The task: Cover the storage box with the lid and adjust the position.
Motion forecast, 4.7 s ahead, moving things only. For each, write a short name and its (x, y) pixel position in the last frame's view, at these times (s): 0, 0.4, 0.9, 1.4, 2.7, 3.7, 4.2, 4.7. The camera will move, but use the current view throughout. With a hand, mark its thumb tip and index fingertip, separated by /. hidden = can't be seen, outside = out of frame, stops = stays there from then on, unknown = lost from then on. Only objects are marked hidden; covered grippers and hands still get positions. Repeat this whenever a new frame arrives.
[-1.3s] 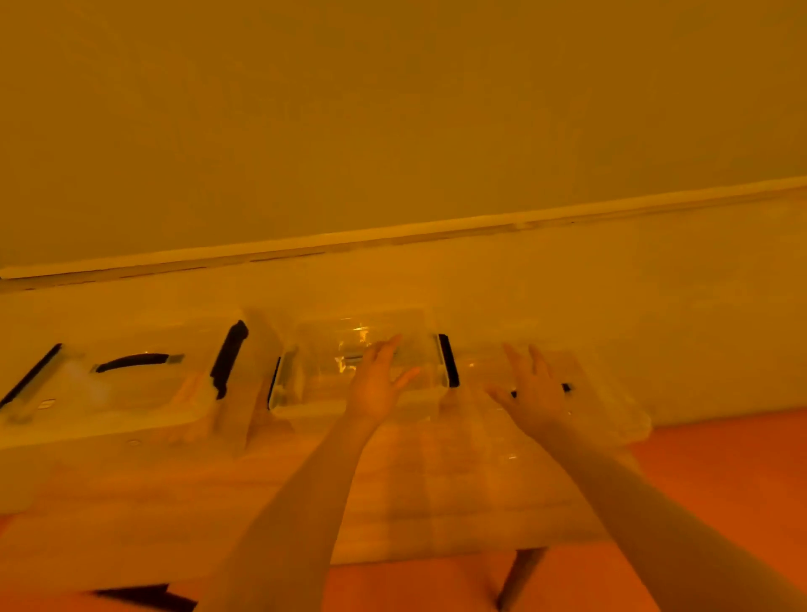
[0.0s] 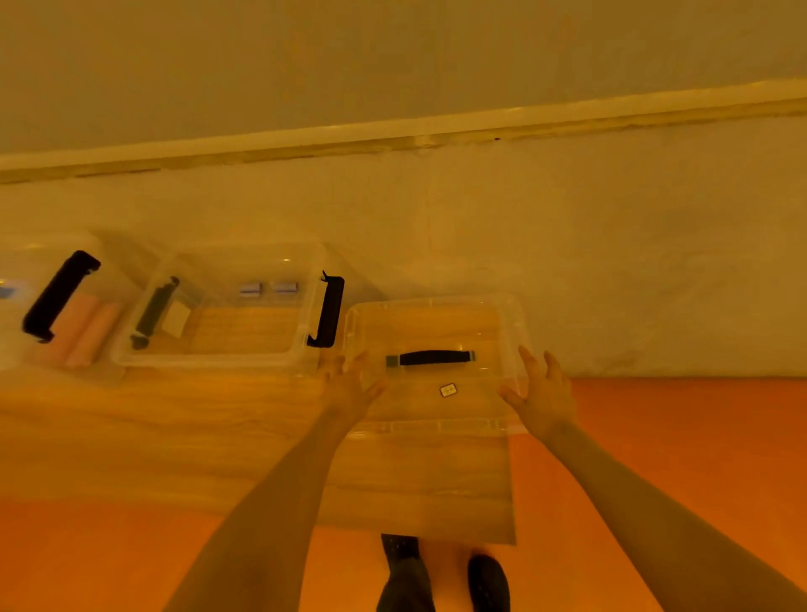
clear plastic lid with black handle: (432, 363) (434, 364) (456, 355) (433, 310) (202, 300) (201, 327) (203, 325) (213, 325)
left hand: (385, 381)/(365, 349) (387, 390)/(356, 357) (419, 384)/(374, 346) (387, 348)/(341, 304) (157, 331)/(127, 295) (152, 362)/(126, 328) (154, 354)/(129, 322) (168, 358)/(136, 320)
right hand: (497, 384)/(524, 344) (491, 391)/(517, 351) (494, 402)/(530, 356) (487, 364)/(528, 309) (236, 343)/(280, 295) (233, 371)/(286, 323) (243, 360)/(291, 321) (272, 328)/(325, 300)

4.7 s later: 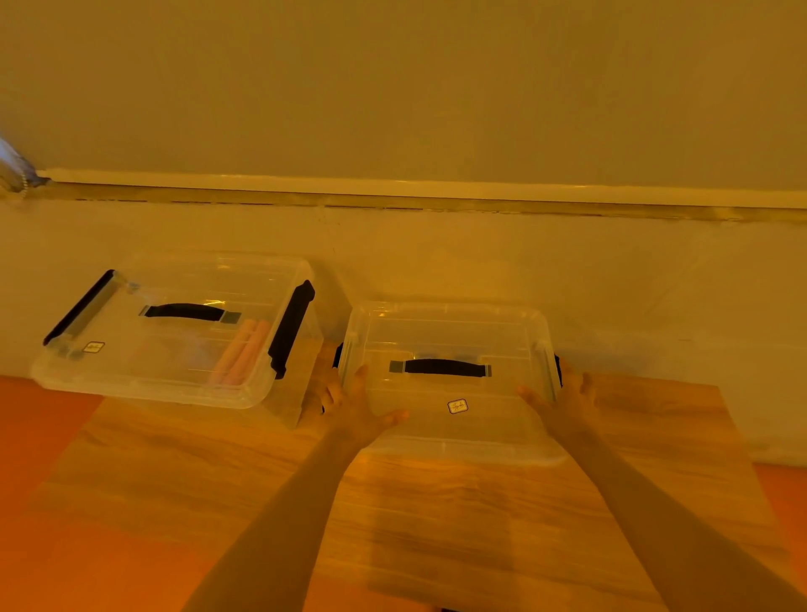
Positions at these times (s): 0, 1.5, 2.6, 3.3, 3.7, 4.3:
left hand: (408, 409)/(361, 360) (406, 412)/(360, 361) (371, 347)/(343, 340) (380, 362)/(354, 333) (392, 369)/(358, 328) (389, 367)/(361, 330)
right hand: (517, 388)/(565, 361) (554, 381)/(545, 341) (472, 390)/(488, 358) (470, 390)/(487, 363) (472, 390)/(487, 362) (470, 389)/(490, 379)

